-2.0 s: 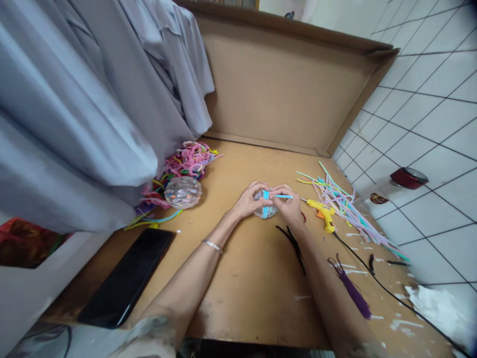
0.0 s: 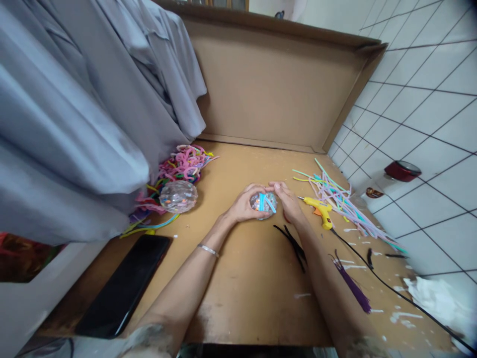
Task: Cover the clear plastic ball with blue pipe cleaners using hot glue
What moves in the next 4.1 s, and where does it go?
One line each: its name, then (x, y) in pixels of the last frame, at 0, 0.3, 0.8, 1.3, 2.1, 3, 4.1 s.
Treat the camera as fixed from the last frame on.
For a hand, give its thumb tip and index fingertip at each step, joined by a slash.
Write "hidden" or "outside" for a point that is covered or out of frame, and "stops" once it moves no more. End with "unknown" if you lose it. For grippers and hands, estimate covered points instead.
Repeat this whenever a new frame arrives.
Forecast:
right hand: (275, 185)/(264, 191) (274, 186)/(262, 192) (266, 194)/(263, 192) (264, 196)/(264, 191) (263, 197)/(264, 191) (264, 196)/(265, 190) (274, 186)/(264, 191)

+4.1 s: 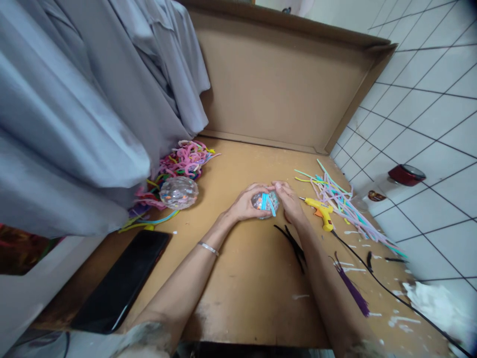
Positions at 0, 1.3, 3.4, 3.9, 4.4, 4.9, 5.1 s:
blue pipe cleaner: (271, 207) (271, 205) (272, 206) (272, 209) (272, 209) (274, 212) (279, 216)
left hand: (271, 215)/(270, 195) (270, 214)/(270, 195) (271, 214)/(271, 196) (269, 214)/(271, 197) (269, 212)/(270, 195) (271, 212)/(271, 199) (274, 214)/(276, 205)
right hand: (277, 185)/(266, 191) (277, 183)/(266, 188) (275, 184)/(265, 192) (285, 178)/(272, 179) (277, 183)/(266, 190) (284, 179)/(271, 185) (286, 178)/(271, 181)

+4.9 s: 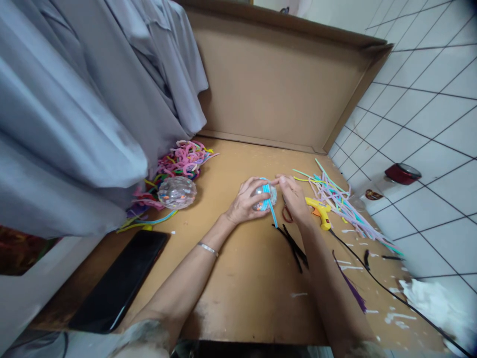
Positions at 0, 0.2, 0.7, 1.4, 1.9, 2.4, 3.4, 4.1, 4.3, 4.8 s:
blue pipe cleaner: (272, 211) (277, 215) (280, 218) (279, 211) (277, 210) (275, 208) (269, 203) (273, 207) (273, 206) (271, 201)
left hand: (270, 211)/(270, 198) (272, 214)/(274, 204) (275, 215)/(276, 206) (276, 213)/(273, 193) (275, 212)/(275, 192) (273, 210)/(273, 192) (268, 208)/(263, 184) (269, 211)/(271, 193) stops
right hand: (282, 178)/(269, 185) (284, 177)/(269, 180) (286, 177)/(271, 182) (280, 180)/(264, 183) (277, 181)/(264, 180) (277, 182)/(265, 182) (273, 185)/(262, 192) (278, 182)/(266, 185) (274, 184)/(264, 188) (273, 185)/(263, 188)

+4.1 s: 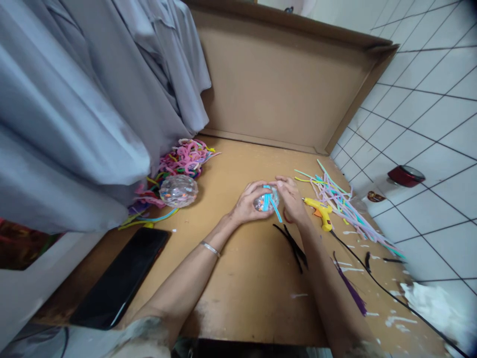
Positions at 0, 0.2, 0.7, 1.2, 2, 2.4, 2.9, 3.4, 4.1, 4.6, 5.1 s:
blue pipe cleaner: (274, 207) (274, 206) (272, 201) (274, 203) (274, 206) (273, 206) (273, 207) (270, 196) (273, 189) (271, 191) (272, 187)
right hand: (279, 182)/(267, 185) (276, 184)/(265, 188) (274, 185)/(264, 188) (275, 185)/(264, 188) (278, 182)/(266, 189) (276, 183)/(265, 189) (277, 183)/(266, 189) (275, 183)/(267, 181) (268, 189)/(266, 189) (269, 190)/(267, 194) (273, 187)/(271, 189)

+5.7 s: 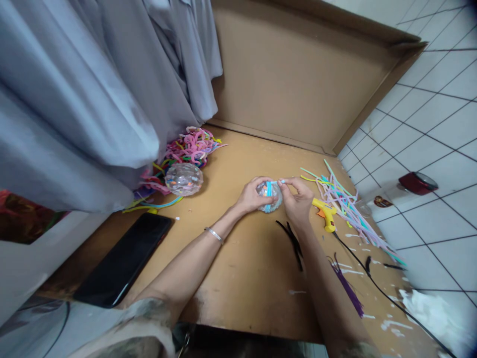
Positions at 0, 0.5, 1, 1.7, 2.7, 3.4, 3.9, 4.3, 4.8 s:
clear plastic ball with blue stripes: (269, 196) (265, 190) (267, 185) (259, 179) (259, 181) (260, 180) (259, 180) (253, 178) (253, 178)
blue pipe cleaner: (279, 183) (259, 174) (256, 165) (243, 162) (243, 164) (243, 163) (241, 163) stops
left hand: (275, 199)/(273, 183) (267, 188)/(262, 177) (264, 175)/(261, 172) (249, 161)/(262, 168) (249, 166)/(261, 168) (251, 164)/(263, 168) (247, 165)/(264, 169) (243, 166)/(262, 167) (246, 169)/(261, 167)
right hand: (281, 182)/(278, 185) (283, 182)/(282, 172) (260, 192)/(278, 170) (275, 183)/(276, 173) (266, 187)/(269, 185) (266, 187)/(267, 186) (271, 184)/(275, 177) (274, 182)/(278, 177) (275, 181)/(275, 182)

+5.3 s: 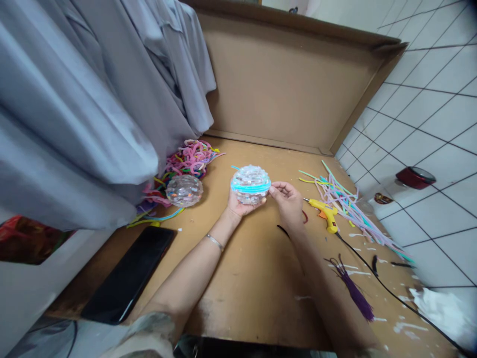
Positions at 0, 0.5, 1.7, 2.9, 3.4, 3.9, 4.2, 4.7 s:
clear plastic ball with blue stripes: (250, 185) (254, 184) (265, 200) (269, 212) (266, 211) (263, 204) (262, 207) (265, 211)
blue pipe cleaner: (236, 168) (235, 167) (278, 190) (278, 224) (275, 211) (267, 190) (267, 192) (271, 198)
left hand: (243, 177)/(260, 174) (241, 170)/(258, 169) (270, 202)/(270, 187) (274, 228)/(274, 208) (272, 221)/(270, 200) (270, 207)/(265, 190) (270, 210)/(266, 191) (273, 214)/(272, 195)

